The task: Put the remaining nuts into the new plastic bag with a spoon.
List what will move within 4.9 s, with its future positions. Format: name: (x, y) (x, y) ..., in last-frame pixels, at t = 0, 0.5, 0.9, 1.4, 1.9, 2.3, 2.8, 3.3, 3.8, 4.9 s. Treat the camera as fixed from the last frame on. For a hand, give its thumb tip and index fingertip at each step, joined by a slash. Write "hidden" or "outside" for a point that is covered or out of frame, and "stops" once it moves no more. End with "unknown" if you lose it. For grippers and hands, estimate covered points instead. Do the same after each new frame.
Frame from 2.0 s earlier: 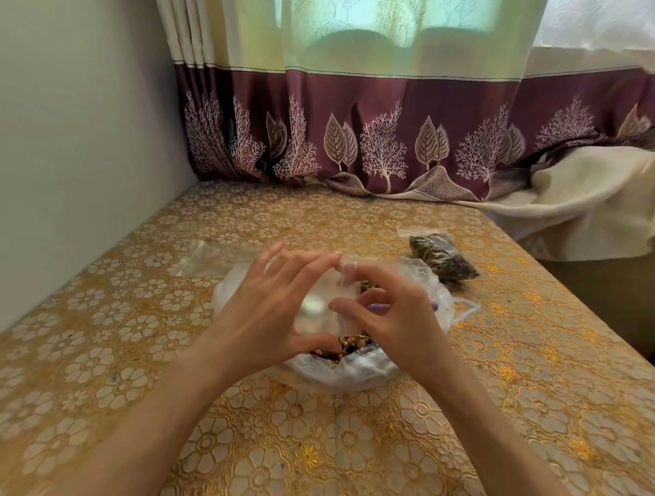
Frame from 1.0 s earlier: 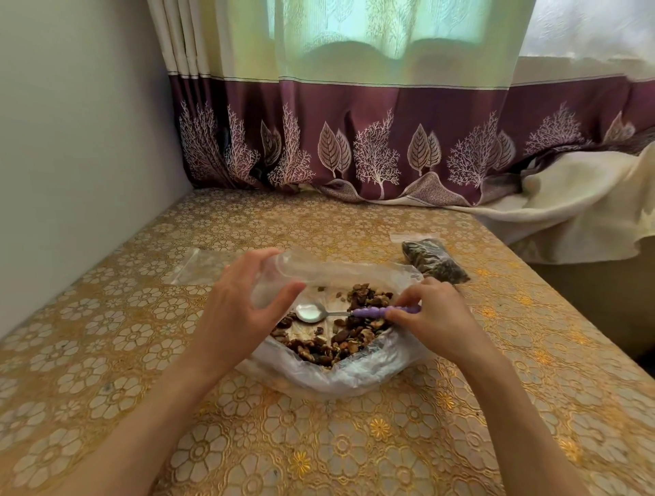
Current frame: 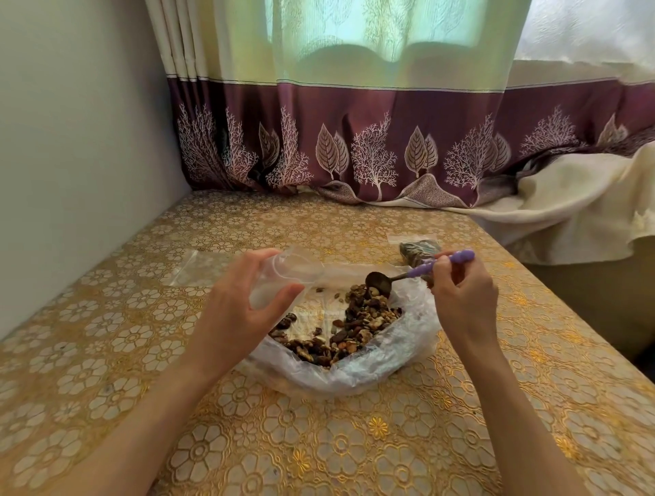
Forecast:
small clear zip bag: (274, 284) (281, 297) (273, 312) (276, 311) (251, 304) stops
metal spoon with purple handle: (420, 270) (409, 290) (407, 285) (363, 278) (340, 266) (398, 261) (395, 276) (392, 291) (388, 299) (339, 264)
mixed nuts: (348, 331) (351, 328) (347, 331) (339, 332) (339, 332) (339, 332) (339, 332) (339, 332) (337, 335) (335, 336)
left hand: (306, 285)/(288, 254) (319, 302)/(301, 268) (310, 318)/(295, 282) (307, 311)/(294, 281) (293, 296)/(278, 278) (290, 294)/(272, 265) (291, 294)/(271, 267) (292, 293)/(273, 266) (296, 296)/(275, 267) (293, 295)/(275, 277)
right hand: (441, 256)/(433, 264) (442, 269)/(426, 283) (443, 265)/(430, 280) (402, 247)/(386, 268) (382, 255)/(366, 255) (438, 245)/(421, 256) (423, 265)/(411, 272) (424, 278)/(412, 287) (418, 280)/(407, 293) (383, 248)/(365, 252)

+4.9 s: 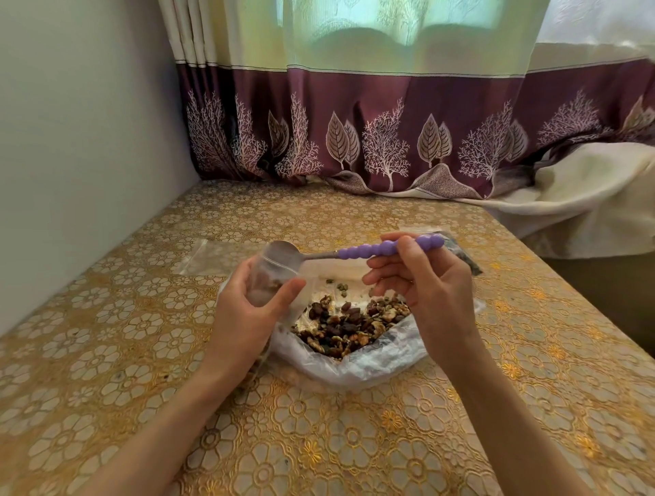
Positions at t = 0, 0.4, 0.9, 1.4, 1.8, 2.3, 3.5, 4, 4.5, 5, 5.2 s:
small clear zip bag: (264, 297) (263, 297) (261, 298) (262, 297) (268, 302) (285, 310) (264, 305) (261, 310) (270, 315) (277, 321) (275, 322)
metal spoon with purple handle: (353, 253) (427, 259) (435, 266) (427, 279) (425, 283) (406, 265) (410, 263) (407, 283) (400, 290) (404, 255) (374, 254)
mixed nuts: (346, 327) (346, 327) (346, 327) (346, 327) (351, 323) (346, 283) (344, 327) (344, 327) (342, 323) (339, 262) (308, 269)
left hand: (305, 284)/(286, 266) (305, 286)/(282, 251) (302, 286)/(280, 251) (304, 283)/(283, 250) (314, 294)/(290, 256) (329, 312)/(304, 265) (284, 265)/(265, 242) (282, 270)/(266, 237) (317, 289)/(295, 258) (320, 298)/(291, 260) (318, 292)/(285, 263)
right hand: (399, 237)/(380, 241) (471, 228)/(449, 247) (475, 239)/(456, 253) (466, 242)/(449, 260) (463, 246)/(445, 268) (452, 231)/(432, 250) (454, 239)/(434, 252) (443, 260)/(428, 272) (435, 262)/(420, 278) (454, 229)/(432, 247) (425, 226)/(402, 245)

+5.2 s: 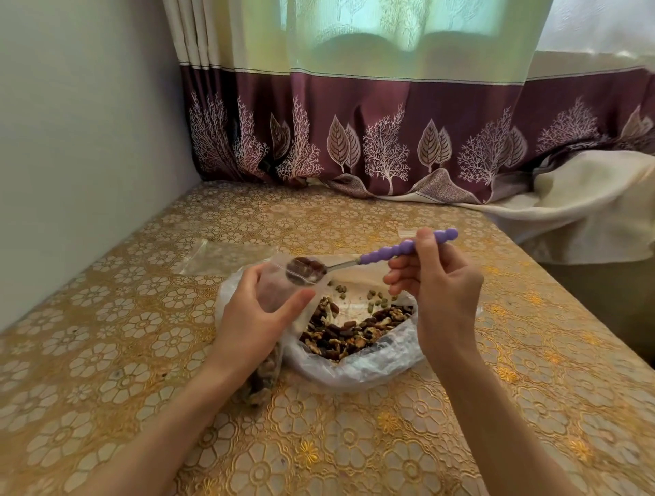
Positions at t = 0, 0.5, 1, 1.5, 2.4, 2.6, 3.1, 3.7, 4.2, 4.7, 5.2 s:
small clear zip bag: (273, 322) (268, 321) (267, 320) (268, 319) (280, 332) (279, 332) (276, 328) (266, 306) (274, 316) (286, 314) (286, 321)
metal spoon with purple handle: (372, 257) (362, 247) (431, 272) (435, 290) (419, 264) (392, 259) (359, 248) (415, 272) (409, 295) (407, 290) (410, 259)
mixed nuts: (307, 270) (346, 335) (346, 335) (346, 335) (357, 276) (328, 269) (343, 334) (343, 334) (343, 334) (349, 308) (349, 258)
left hand: (317, 293)/(284, 264) (305, 285)/(282, 266) (310, 283)/(281, 261) (311, 289)/(284, 260) (331, 314)/(309, 277) (329, 309)/(302, 272) (316, 289)/(274, 249) (285, 269)/(261, 233) (305, 287)/(281, 245) (325, 299)/(309, 257) (328, 304)/(308, 263)
right hand: (423, 230)/(400, 248) (412, 231)/(390, 241) (471, 245)/(451, 260) (465, 253)/(451, 273) (466, 236)/(448, 254) (444, 231)/(422, 250) (409, 231)/(389, 241) (451, 254)/(437, 263) (432, 267)/(423, 283) (443, 260)/(431, 278) (460, 240)/(437, 256)

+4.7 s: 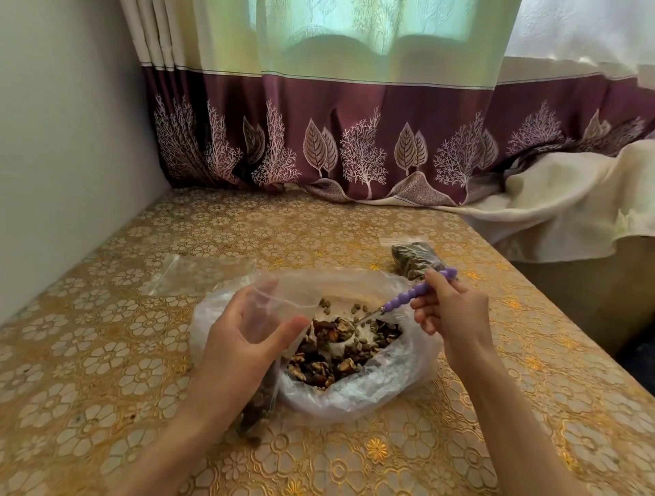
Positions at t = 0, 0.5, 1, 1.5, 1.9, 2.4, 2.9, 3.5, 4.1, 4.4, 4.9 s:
small clear zip bag: (266, 346) (267, 351) (257, 358) (247, 367) (177, 358) (221, 349) (228, 354) (223, 352) (229, 350) (225, 349) (224, 345)
metal spoon with purple handle: (391, 306) (394, 276) (339, 287) (378, 263) (390, 300) (360, 323) (363, 320) (316, 267) (334, 268) (387, 284) (405, 314)
mixed nuts: (333, 331) (331, 281) (321, 369) (321, 369) (321, 369) (321, 369) (303, 344) (252, 301) (326, 371) stops
left hand: (307, 328)/(289, 280) (311, 330)/(288, 285) (300, 323)/(272, 280) (284, 322)/(273, 289) (188, 313)/(193, 272) (271, 366)/(239, 289) (263, 373)/(244, 303) (259, 368)/(232, 300) (259, 371)/(229, 300) (256, 370)/(235, 301) (255, 367)/(234, 310)
right hand: (425, 273)/(414, 292) (443, 255)/(421, 272) (386, 266)/(366, 277) (435, 246)/(408, 261) (423, 276)/(403, 293) (397, 288)/(382, 311) (405, 286)/(390, 308) (365, 222)/(344, 253) (383, 240)/(362, 260) (430, 251)/(411, 272) (438, 282)/(427, 295)

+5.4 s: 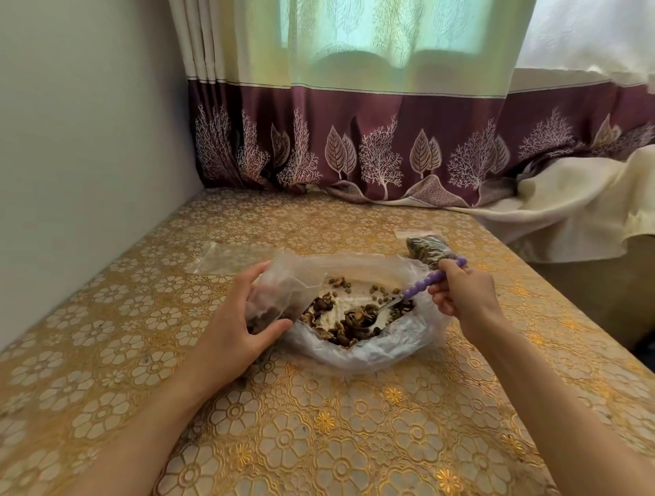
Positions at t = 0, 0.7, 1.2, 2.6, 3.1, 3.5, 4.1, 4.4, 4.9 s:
metal spoon with purple handle: (409, 294) (349, 242) (302, 241) (389, 299) (393, 298) (393, 251) (308, 246) (355, 238) (382, 286)
mixed nuts: (354, 321) (302, 271) (341, 331) (341, 331) (337, 321) (334, 267) (329, 328) stops
left hand: (297, 328)/(281, 266) (297, 326)/(277, 268) (295, 319)/(268, 258) (303, 337)/(280, 274) (304, 342)/(280, 276) (303, 336)/(278, 275) (303, 337)/(279, 276) (302, 334)/(279, 279) (284, 317)/(258, 270)
right hand: (439, 266)/(429, 280) (385, 200)/(372, 226) (331, 195)/(323, 221) (421, 264)/(411, 287) (427, 273)/(415, 288) (434, 225)/(418, 242) (328, 190)/(326, 228) (392, 192)/(376, 223) (412, 252)/(398, 278)

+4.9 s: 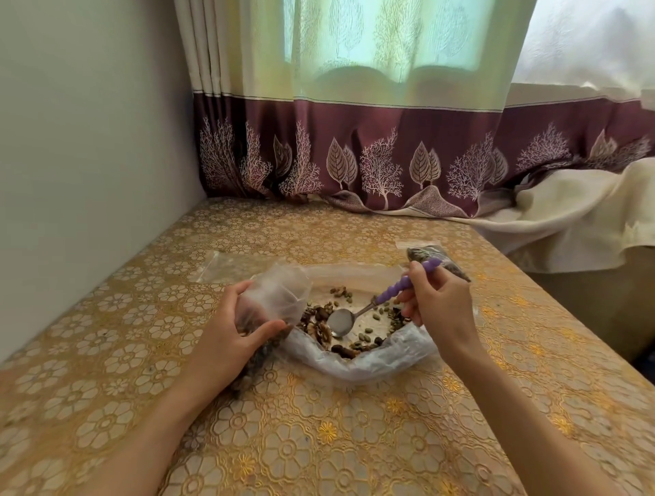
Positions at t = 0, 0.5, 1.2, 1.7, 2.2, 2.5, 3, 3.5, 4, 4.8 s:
metal spoon with purple handle: (384, 297) (360, 310) (366, 257) (320, 267) (399, 271) (413, 275) (412, 285) (410, 287) (365, 248) (348, 226)
mixed nuts: (330, 331) (318, 323) (308, 277) (356, 344) (356, 344) (356, 344) (356, 344) (381, 325) (330, 282) (355, 342)
left hand: (287, 327)/(262, 280) (287, 325)/(261, 280) (289, 330)/(266, 284) (293, 335)/(270, 287) (290, 332)/(273, 298) stops
right hand: (413, 263)/(399, 288) (392, 279)/(378, 301) (408, 225)/(392, 247) (351, 236)/(341, 254) (436, 239)/(421, 258) (437, 236)/(426, 255) (407, 243)/(408, 266) (421, 255)/(420, 270) (388, 211)/(381, 228) (361, 167)/(355, 202)

